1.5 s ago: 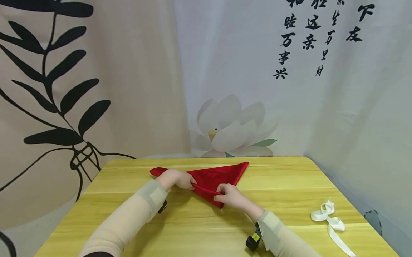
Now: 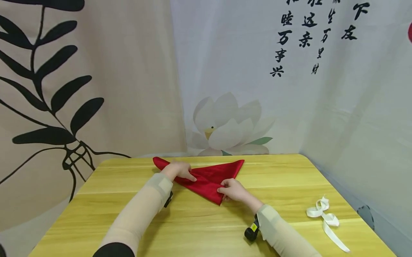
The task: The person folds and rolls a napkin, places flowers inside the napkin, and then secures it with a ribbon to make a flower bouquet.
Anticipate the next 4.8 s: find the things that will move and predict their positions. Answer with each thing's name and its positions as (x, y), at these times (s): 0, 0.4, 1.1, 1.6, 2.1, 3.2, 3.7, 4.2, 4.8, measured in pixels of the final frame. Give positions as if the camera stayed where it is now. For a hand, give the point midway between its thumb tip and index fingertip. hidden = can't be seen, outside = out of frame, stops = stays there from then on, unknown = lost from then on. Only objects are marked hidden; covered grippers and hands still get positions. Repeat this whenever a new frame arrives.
left hand: (189, 176) (187, 175) (185, 173) (184, 171) (185, 175) (185, 178) (193, 184) (200, 192) (196, 189)
right hand: (215, 191) (218, 191) (220, 191) (214, 190) (208, 192) (210, 200) (210, 198) (212, 198) (215, 198)

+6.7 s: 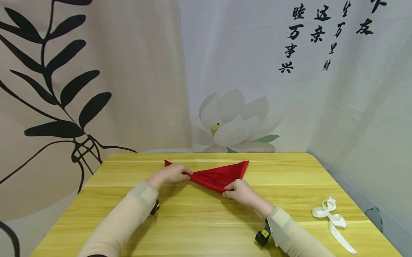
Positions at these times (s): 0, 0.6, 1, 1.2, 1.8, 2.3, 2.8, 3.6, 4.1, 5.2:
left hand: (187, 178) (187, 173) (190, 170) (192, 168) (193, 168) (194, 168) (195, 166) (201, 182) stops
right hand: (220, 195) (223, 191) (226, 186) (227, 186) (229, 186) (230, 184) (225, 183) (222, 189) (221, 192) (226, 190)

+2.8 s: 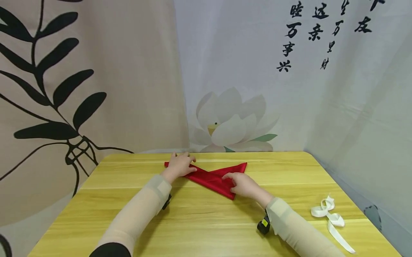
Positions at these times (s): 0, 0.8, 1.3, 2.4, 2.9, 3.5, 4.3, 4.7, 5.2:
left hand: (193, 166) (198, 183) (197, 182) (199, 182) (203, 181) (199, 178) (196, 179) stops
right hand: (223, 184) (220, 190) (219, 193) (224, 190) (226, 188) (224, 188) (221, 189) (221, 188) (222, 184)

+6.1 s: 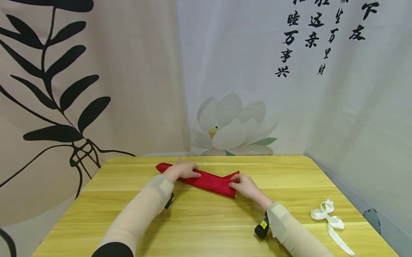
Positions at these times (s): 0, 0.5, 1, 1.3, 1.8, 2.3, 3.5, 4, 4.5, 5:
left hand: (196, 173) (196, 174) (197, 173) (197, 173) (202, 178) (209, 186) (210, 187) (209, 185) (207, 184) (208, 182)

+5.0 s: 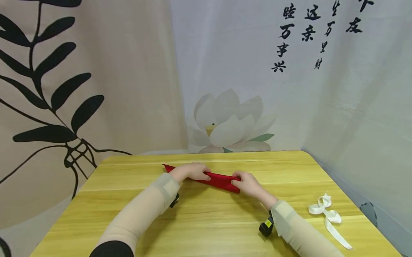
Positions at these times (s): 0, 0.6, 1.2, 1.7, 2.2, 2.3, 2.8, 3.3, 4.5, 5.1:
red satin napkin: (209, 178) (209, 176) (210, 176) (207, 175) (207, 175) (207, 175) (205, 178) (205, 183) (208, 192) (206, 194)
left hand: (205, 179) (212, 171) (213, 171) (215, 181) (197, 177) (195, 177) (192, 174) (197, 175) (205, 183) unknown
right hand: (227, 181) (232, 177) (233, 177) (231, 176) (229, 180) (229, 181) (224, 191) (219, 201) (210, 216) (209, 219)

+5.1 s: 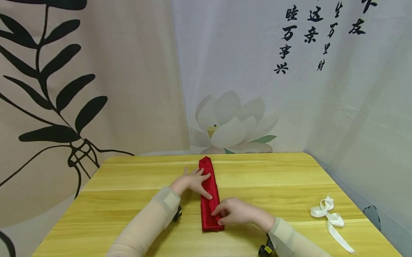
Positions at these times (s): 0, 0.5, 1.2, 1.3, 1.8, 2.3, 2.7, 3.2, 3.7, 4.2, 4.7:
white ribbon: (328, 215) (328, 215) (328, 215) (328, 215) (328, 215) (330, 216) (322, 211) (292, 202) (259, 186) (227, 174) (201, 160)
right hand: (212, 220) (214, 212) (275, 184) (286, 185) (311, 199) (313, 211) (297, 200) (280, 185) (264, 170) (255, 153) (251, 149)

